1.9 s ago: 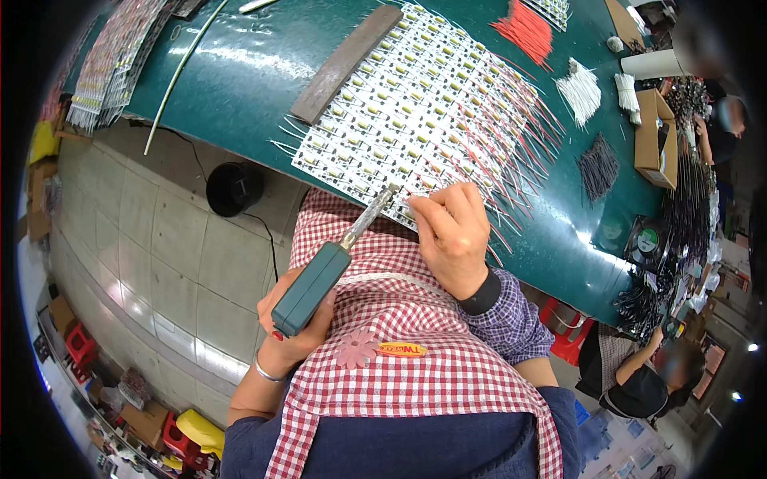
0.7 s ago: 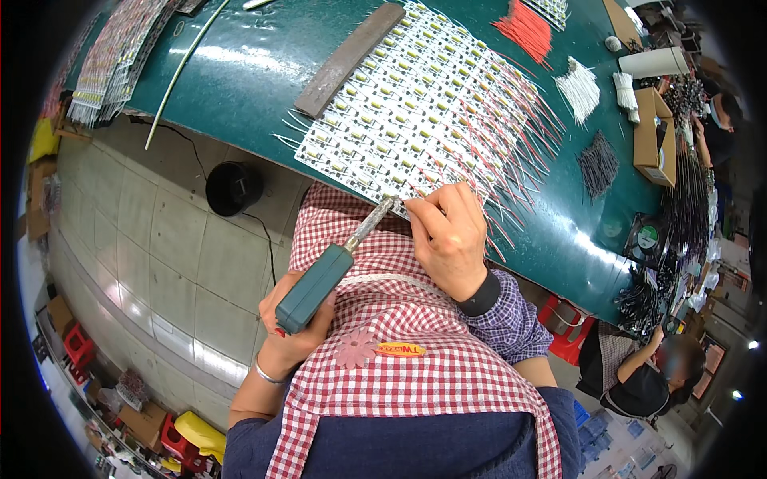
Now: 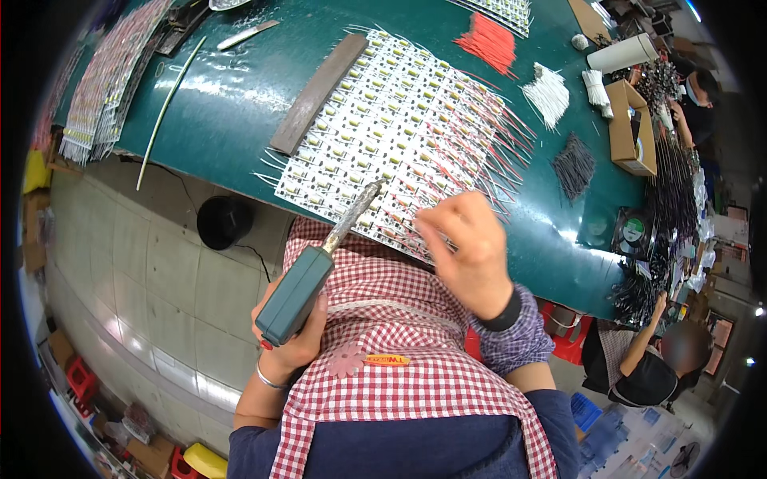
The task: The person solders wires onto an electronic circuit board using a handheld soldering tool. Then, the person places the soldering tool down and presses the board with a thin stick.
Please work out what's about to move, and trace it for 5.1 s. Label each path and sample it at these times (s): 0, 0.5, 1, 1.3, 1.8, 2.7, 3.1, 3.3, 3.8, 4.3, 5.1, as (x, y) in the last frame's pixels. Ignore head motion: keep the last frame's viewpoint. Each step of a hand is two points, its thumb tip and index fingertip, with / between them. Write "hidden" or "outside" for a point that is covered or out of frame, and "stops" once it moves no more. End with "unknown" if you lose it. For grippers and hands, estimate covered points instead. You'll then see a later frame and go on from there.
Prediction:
green soldering gun: (300, 289) (301, 269) (296, 249) (290, 233) (297, 227) (298, 244) (287, 227) (287, 210) (287, 191) (293, 205) (281, 204)
short red wire: hidden hidden (447, 145) (497, 66) hidden hidden hidden hidden hidden hidden hidden
left hand: (318, 306)/(311, 288) (320, 286)/(313, 268) (318, 264)/(312, 252) (317, 251)/(309, 235) (320, 249)/(308, 239) (321, 273)/(306, 255) (307, 247)/(294, 226) (306, 229)/(292, 209) (315, 213)/(299, 193) (322, 226)/(313, 198) (314, 224)/(300, 199)
right hand: (427, 226)/(425, 217) (445, 153)/(453, 154) (444, 165)/(452, 161) (513, 90)/(516, 88) (654, 476)/outside outside outside (521, 476)/(496, 460) (569, 464)/(541, 455) outside/(562, 476) (589, 464)/(581, 468)

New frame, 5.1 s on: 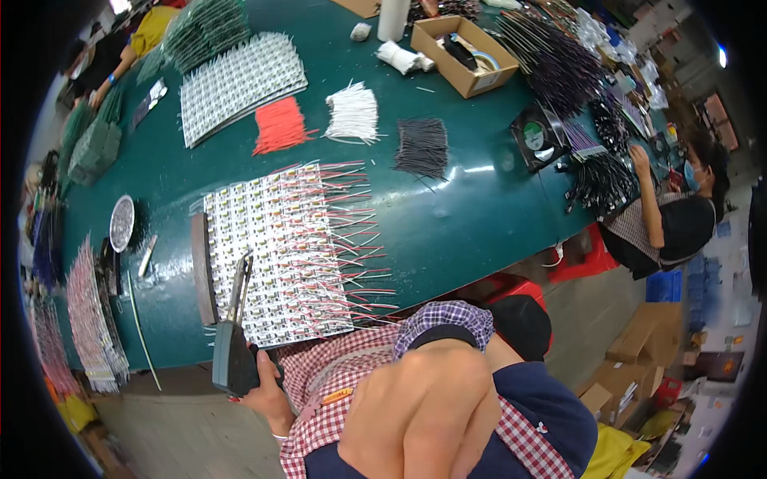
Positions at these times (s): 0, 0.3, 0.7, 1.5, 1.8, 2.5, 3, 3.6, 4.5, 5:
green soldering gun: (232, 352) (237, 347) (231, 349) (128, 366) (149, 299) (172, 290) (182, 291) (187, 291) (215, 283) (243, 259)
small bunch of white wires: hidden hidden hidden hidden hidden (365, 108) (359, 106) (346, 109) (278, 177) (278, 179)
left hand: (259, 351)/(243, 341) (261, 347)/(241, 338) (258, 347)/(237, 336) (100, 349)/(89, 335) (175, 299)/(170, 292) (200, 292)/(184, 285) (214, 293)/(196, 283) (215, 295)/(198, 283) (241, 290)/(222, 269) (255, 267)/(247, 258)
right hand: outside (382, 475)/(377, 471) (377, 421)/(343, 427) (372, 112)/(369, 106) (364, 115)/(359, 106) (365, 110)/(362, 105) (369, 105)/(358, 102) (360, 108)/(351, 107) (296, 186)/(279, 178) (297, 190)/(279, 180)

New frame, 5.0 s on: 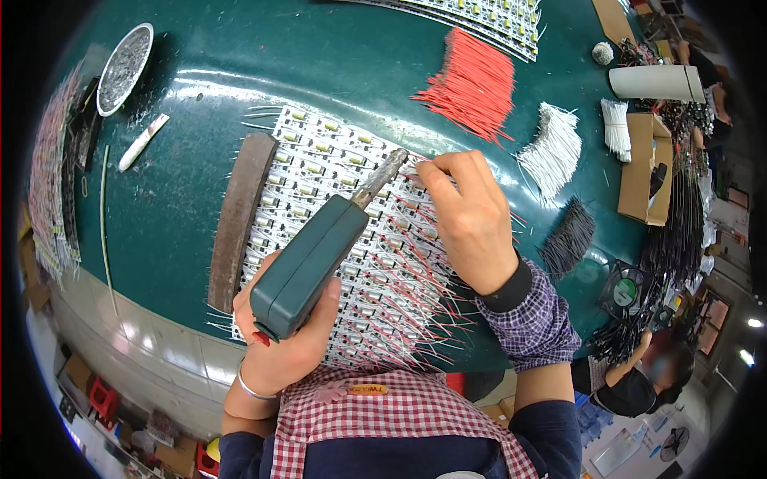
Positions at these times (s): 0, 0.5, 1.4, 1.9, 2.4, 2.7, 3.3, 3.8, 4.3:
green soldering gun: (314, 259) (323, 256) (327, 257) (320, 256) (321, 256) (306, 265) (293, 279) (310, 277) (319, 273)
small bunch of white wires: (422, 159) (423, 157) (421, 156) (420, 154) (418, 154) (419, 153) (419, 173) (411, 175) (411, 175)
left hand: (329, 285)/(322, 264) (332, 281)/(325, 270) (330, 282)/(325, 270) (328, 281)/(322, 267) (330, 281)/(323, 270) (324, 289)/(318, 268) (319, 302)/(306, 279) (324, 302)/(315, 282) (323, 298)/(315, 287)
right hand: (437, 195)/(426, 168) (441, 192)/(426, 165) (442, 185)/(427, 158) (441, 181)/(428, 156) (439, 181)/(426, 156) (439, 181)/(426, 156) (434, 196)/(431, 174) (421, 202)/(416, 180) (421, 202)/(415, 179)

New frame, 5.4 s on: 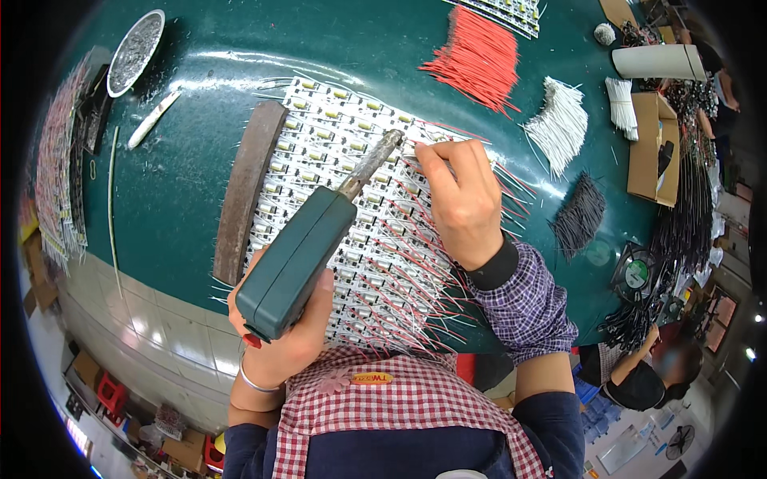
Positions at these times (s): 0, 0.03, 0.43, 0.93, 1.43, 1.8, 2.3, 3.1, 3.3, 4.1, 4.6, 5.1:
green soldering gun: (301, 254) (300, 255) (297, 266) (313, 263) (316, 261) (312, 266) (319, 263) (291, 282) (303, 281) (314, 277) (297, 288) (289, 288)
small bunch of white wires: (419, 144) (419, 144) (417, 156) (411, 163) (411, 163) (411, 163) (412, 163) (409, 182) (406, 180) (406, 180) (405, 180) (443, 208)
left hand: (323, 278)/(316, 260) (322, 279)/(314, 259) (320, 291)/(308, 272) (328, 289)/(320, 271) (328, 285)/(320, 269) (325, 289)/(319, 276) (328, 288)/(322, 278) (318, 307)/(306, 295) (324, 306)/(311, 292) (326, 299)/(320, 289) (321, 312)/(313, 301) (316, 312)/(309, 303)
right hand: (430, 174)/(424, 147) (430, 174)/(424, 147) (434, 181)/(427, 154) (430, 190)/(416, 168) (426, 192)/(417, 170) (425, 191)/(417, 169) (424, 191)/(418, 169) (420, 205)/(417, 183) (420, 207)/(411, 185) unknown

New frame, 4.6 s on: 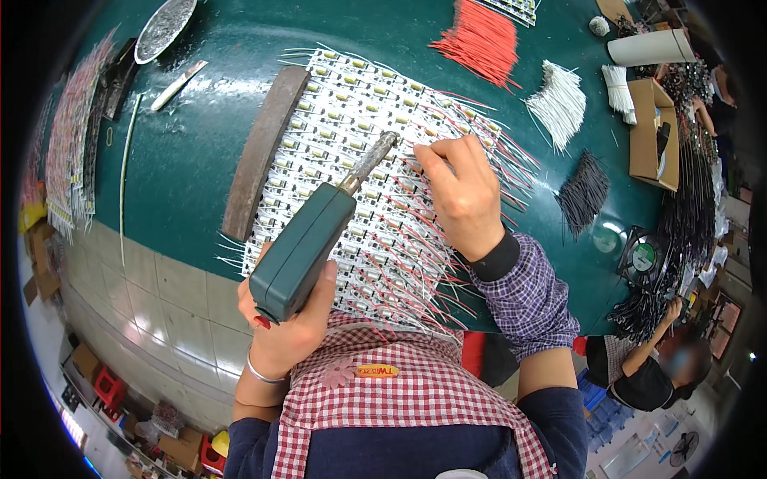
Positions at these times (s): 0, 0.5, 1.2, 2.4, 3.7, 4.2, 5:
green soldering gun: (307, 244) (299, 245) (317, 251) (321, 248) (309, 270) (307, 268) (314, 270)
small bunch of white wires: (417, 146) (454, 165) (410, 163) (408, 158) (402, 178) stops
left hand: (330, 271)/(322, 259) (324, 272)/(318, 261) (328, 275)/(320, 260) (330, 271)/(325, 258) (323, 293)/(317, 281) stops
right hand: (433, 172)/(423, 150) (476, 195)/(464, 167) (426, 188)/(414, 166) (421, 188)/(413, 161) (418, 204)/(406, 180) (422, 201)/(409, 180) (416, 203)/(404, 180)

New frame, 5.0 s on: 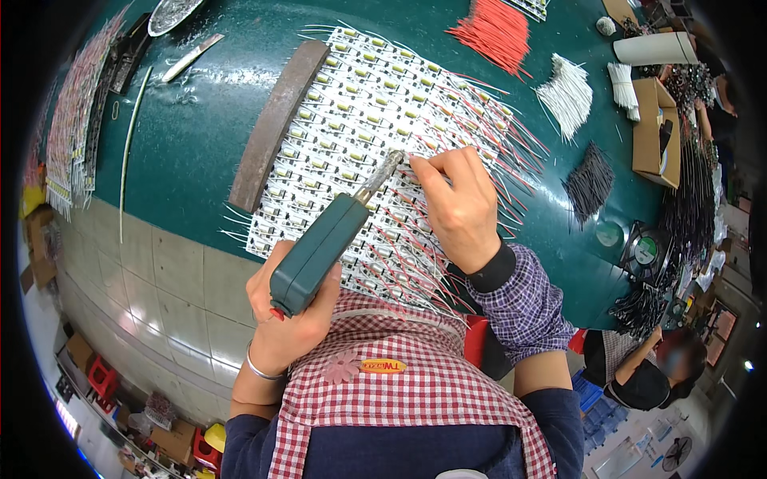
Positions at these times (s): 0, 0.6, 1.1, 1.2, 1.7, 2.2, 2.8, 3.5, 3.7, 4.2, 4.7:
green soldering gun: (322, 248) (309, 263) (314, 267) (314, 268) (310, 267) (299, 273) (310, 275) (292, 287) (296, 283) (302, 288) (309, 293)
small bunch of white wires: (415, 157) (415, 166) (407, 174) (406, 174) (407, 171) (408, 181) (400, 185) (398, 186) (398, 187) (398, 202) (393, 203)
left hand: (331, 270)/(326, 262) (325, 284)/(319, 270) (326, 290)/(318, 273) (327, 290)/(319, 273) (325, 289)/(319, 277) (318, 294)/(311, 280) (323, 297)/(315, 281) (313, 304)/(308, 288) (318, 303)/(312, 289) (318, 309)/(311, 294) (321, 312)/(314, 298)
right hand: (428, 185)/(418, 160) (428, 190)/(420, 167) (422, 199)/(411, 177) (422, 199)/(411, 177) (421, 196)/(410, 174) (422, 204)/(412, 181) (414, 209)/(403, 191) (413, 212)/(402, 192) (413, 210)/(403, 191) (414, 222)/(401, 206) (409, 224)/(396, 207)

